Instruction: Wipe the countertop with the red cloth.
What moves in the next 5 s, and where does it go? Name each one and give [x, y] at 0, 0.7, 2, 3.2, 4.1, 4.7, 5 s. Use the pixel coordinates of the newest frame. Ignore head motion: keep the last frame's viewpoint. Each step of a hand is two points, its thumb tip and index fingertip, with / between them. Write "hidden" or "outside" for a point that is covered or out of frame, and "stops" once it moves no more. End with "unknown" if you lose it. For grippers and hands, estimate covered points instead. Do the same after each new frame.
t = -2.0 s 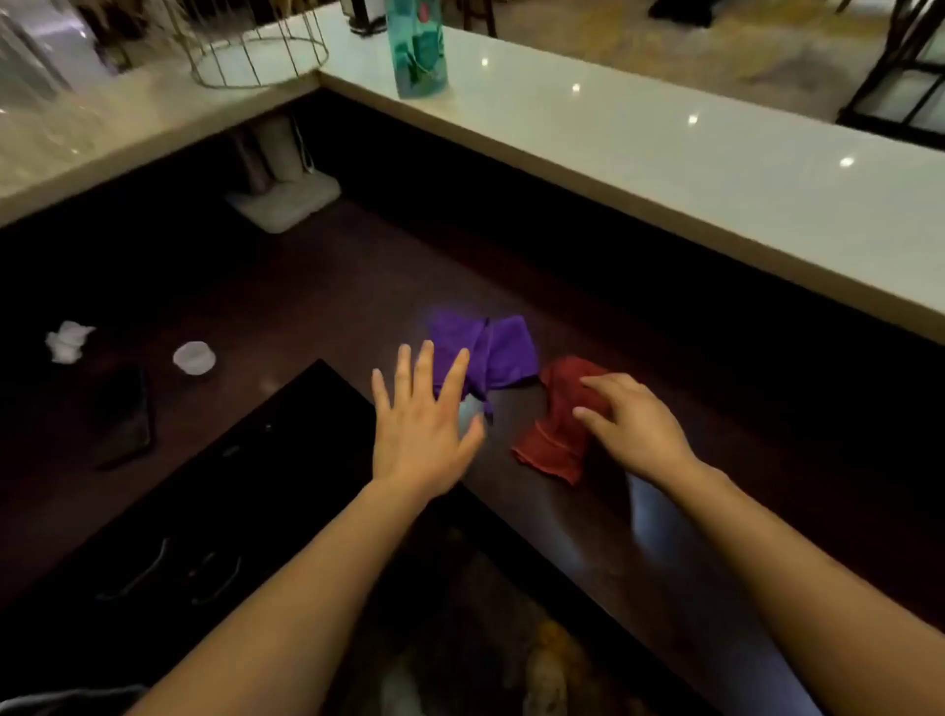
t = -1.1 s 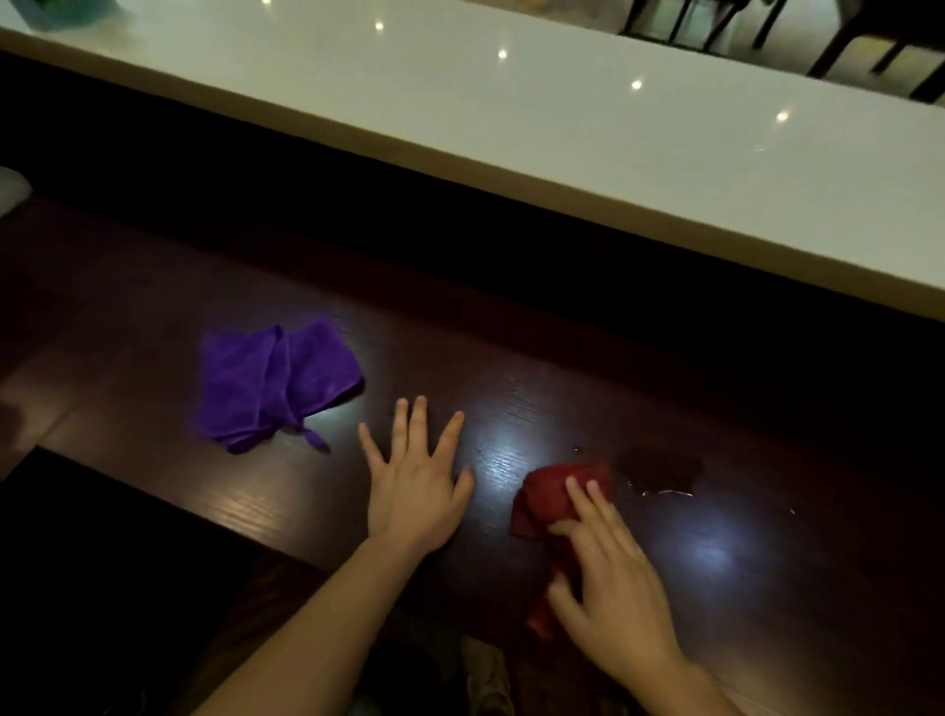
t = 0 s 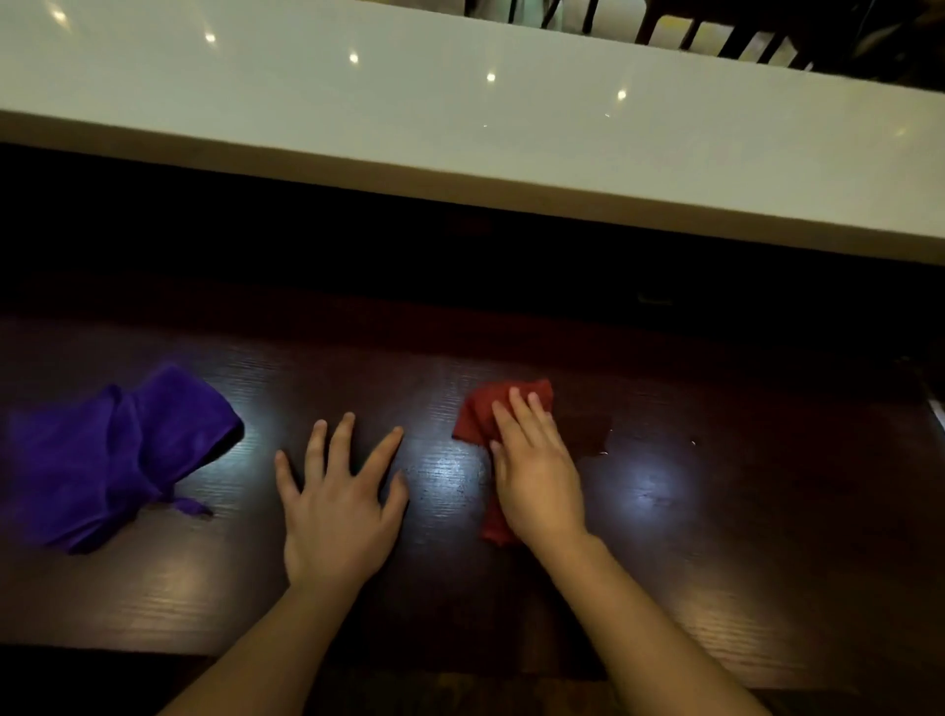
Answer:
red cloth: [502, 440] [530, 518] [571, 395] [464, 437] [477, 381] [544, 448] [531, 434]
right hand: [495, 442]/[501, 403] [531, 539]/[527, 489] [561, 389]/[573, 359] [468, 445]/[450, 407] [463, 384]/[474, 345] [556, 398]/[546, 384] [500, 486]/[519, 427]

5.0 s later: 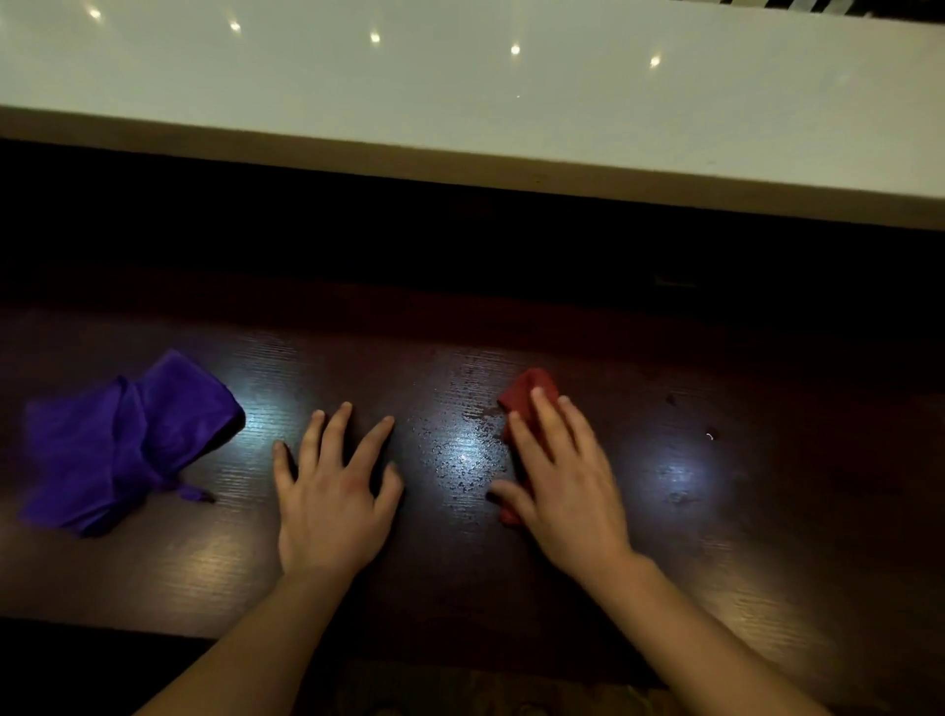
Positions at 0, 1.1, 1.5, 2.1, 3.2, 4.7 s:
red cloth: [532, 425] [656, 472] [573, 448] [656, 490] [809, 473] [857, 483]
left hand: [389, 467]/[382, 421] [562, 564]/[540, 503] [560, 559]/[539, 508] [557, 560]/[536, 509] [569, 562]/[535, 510] [575, 560]/[543, 494]
right hand: [497, 479]/[519, 417] [654, 513]/[663, 464] [575, 501]/[583, 442] [661, 544]/[670, 495] [808, 510]/[821, 478] [859, 522]/[862, 492]

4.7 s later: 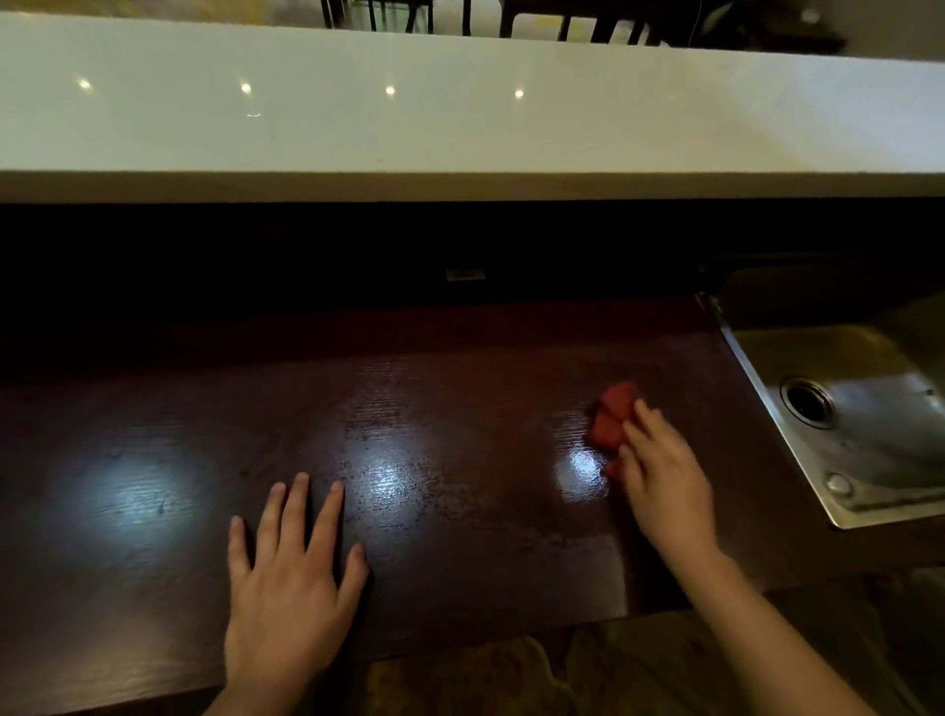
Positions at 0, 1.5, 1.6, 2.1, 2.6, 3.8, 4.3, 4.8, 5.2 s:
red cloth: [617, 424] [571, 377] [505, 363] [533, 413] [453, 452] [272, 450] [204, 486] [224, 507] [281, 399]
left hand: [356, 550]/[333, 493] [353, 551]/[332, 495] [355, 552]/[334, 496] [355, 554]/[334, 499] [247, 545]/[243, 488] [172, 537]/[152, 487] [160, 536]/[132, 478] [149, 530]/[140, 479] [158, 529]/[153, 484]
right hand: [622, 458]/[623, 431] [567, 402]/[576, 376] [498, 388]/[508, 356] [531, 462]/[536, 427] [489, 426]/[494, 397] [266, 495]/[251, 451] [191, 559]/[159, 523] [201, 597]/[172, 559] [228, 414]/[241, 378]

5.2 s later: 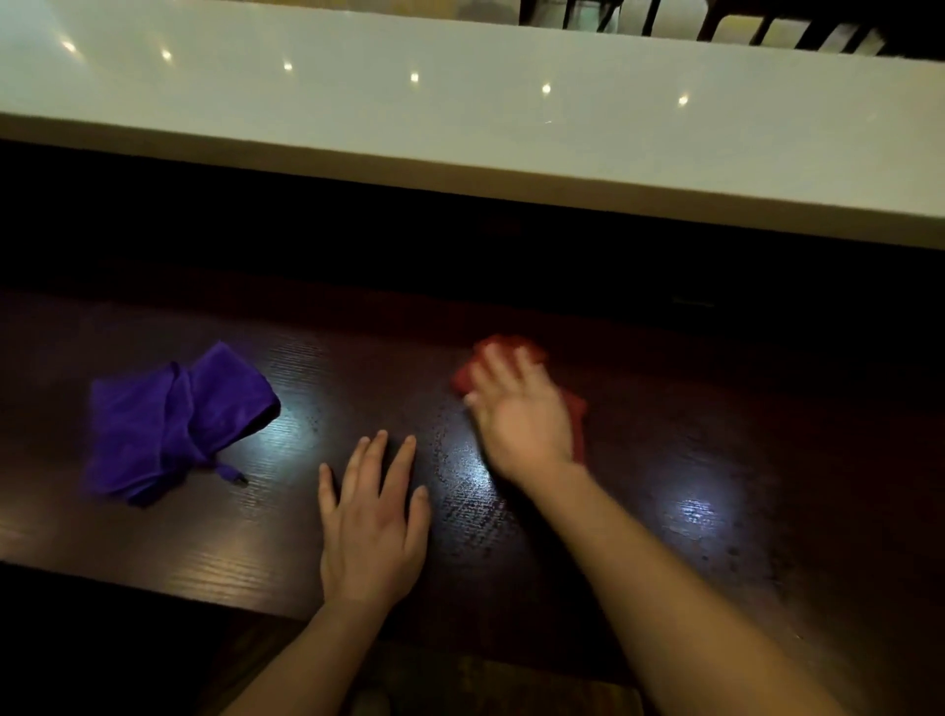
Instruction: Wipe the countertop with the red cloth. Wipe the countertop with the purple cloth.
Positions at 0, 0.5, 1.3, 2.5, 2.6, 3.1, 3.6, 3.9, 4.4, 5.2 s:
red cloth: [517, 391] [640, 501] [648, 480] [369, 421] [359, 394] [315, 374] [341, 378] stops
purple cloth: [177, 421] [177, 421] [177, 421] [177, 421] [177, 421] [177, 421] [182, 418] [195, 401] [339, 330] [443, 400]
left hand: [418, 488]/[407, 444] [448, 509]/[444, 457] [451, 508]/[443, 457] [283, 532]/[302, 482] [288, 533]/[303, 483] [277, 520]/[272, 457] [265, 511]/[272, 459] [269, 516]/[271, 469] [273, 514]/[271, 469] [325, 490]/[334, 437]
right hand: [471, 396]/[478, 363] [600, 521]/[600, 479] [629, 513]/[625, 469] [336, 442]/[338, 416] [318, 407]/[323, 386] [268, 371]/[293, 336] [148, 427]/[193, 373] [198, 386]/[212, 370] [356, 333]/[370, 328] [409, 417]/[416, 371]

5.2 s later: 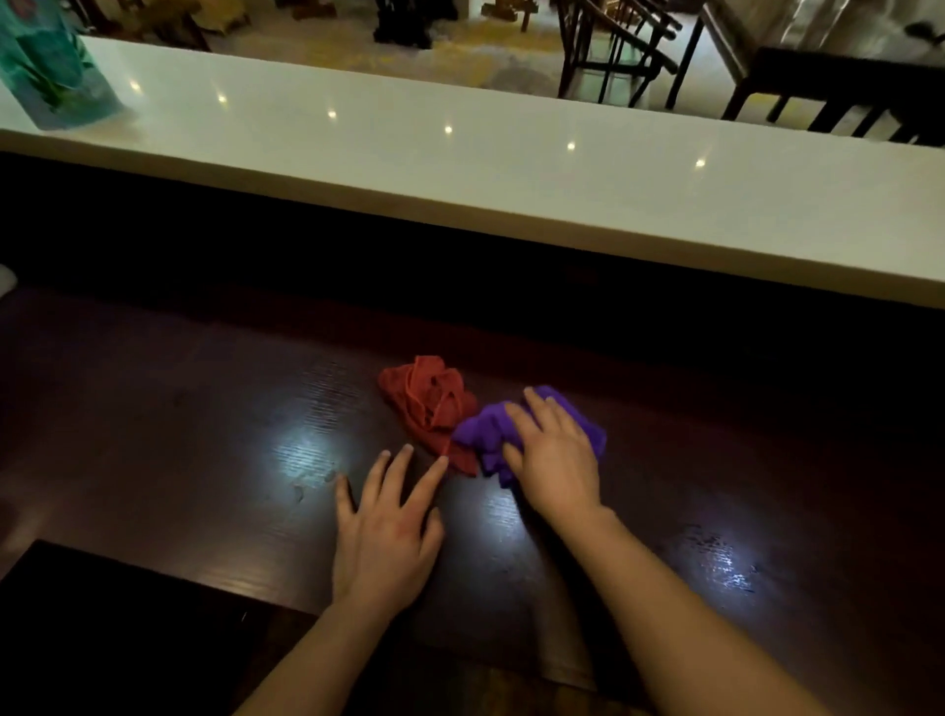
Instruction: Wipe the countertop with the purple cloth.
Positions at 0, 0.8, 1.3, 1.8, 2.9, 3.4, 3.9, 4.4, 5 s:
purple cloth: [532, 435] [536, 457] [499, 541] [597, 576] [745, 572] [720, 582] [714, 459] [652, 415] [694, 419]
left hand: [436, 515]/[440, 465] [425, 513]/[420, 468] [407, 499]/[408, 477] [520, 530]/[516, 487] [610, 536]/[586, 488] [612, 537]/[587, 485] [605, 534]/[583, 486] stops
right hand: [507, 450]/[511, 406] [515, 486]/[519, 443] [495, 611]/[478, 538] [577, 641]/[568, 562] [728, 593]/[734, 539] [704, 613]/[703, 549] [687, 471]/[704, 433] [636, 430]/[642, 393] [670, 431]/[683, 399]

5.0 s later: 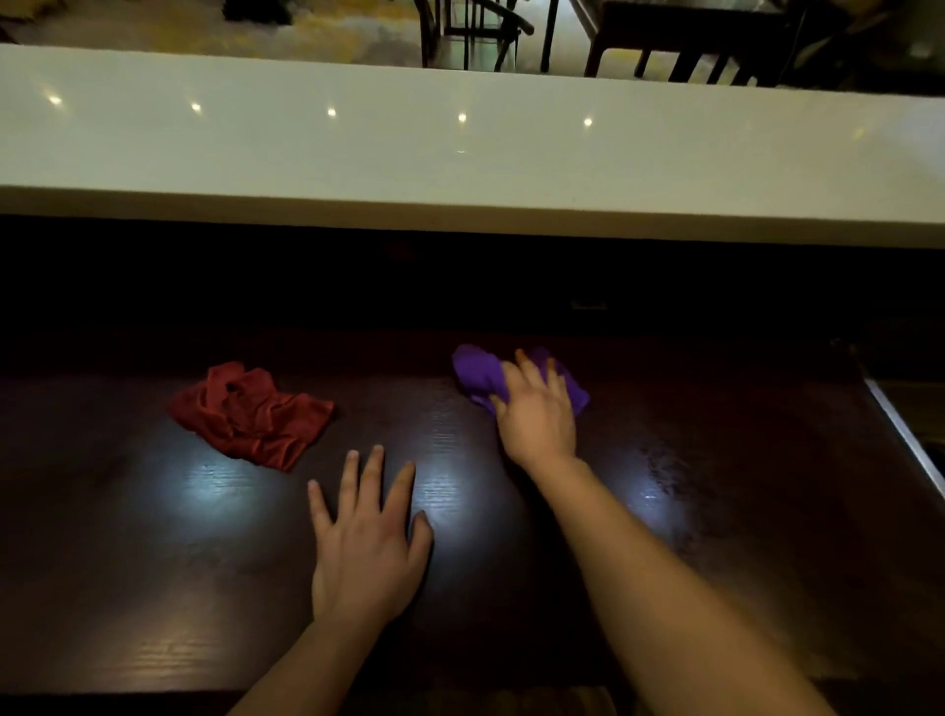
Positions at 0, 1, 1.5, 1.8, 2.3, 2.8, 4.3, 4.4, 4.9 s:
purple cloth: [517, 382] [794, 549] [861, 500] [713, 527] [633, 496] [678, 452] [630, 374] [606, 420] [709, 458]
left hand: [420, 518]/[406, 474] [579, 511]/[555, 456] [577, 513]/[553, 459] [575, 513]/[551, 460] [572, 519]/[549, 474] [571, 520]/[549, 472] [569, 524]/[550, 474] [568, 525]/[549, 479] [574, 520]/[551, 471]
right hand: [494, 399]/[506, 364] [733, 550]/[760, 515] [806, 470]/[832, 458] [678, 553]/[683, 504] [598, 526]/[605, 482] [647, 471]/[659, 437] [593, 383]/[609, 356] [575, 446]/[579, 408] [682, 478]/[688, 441]

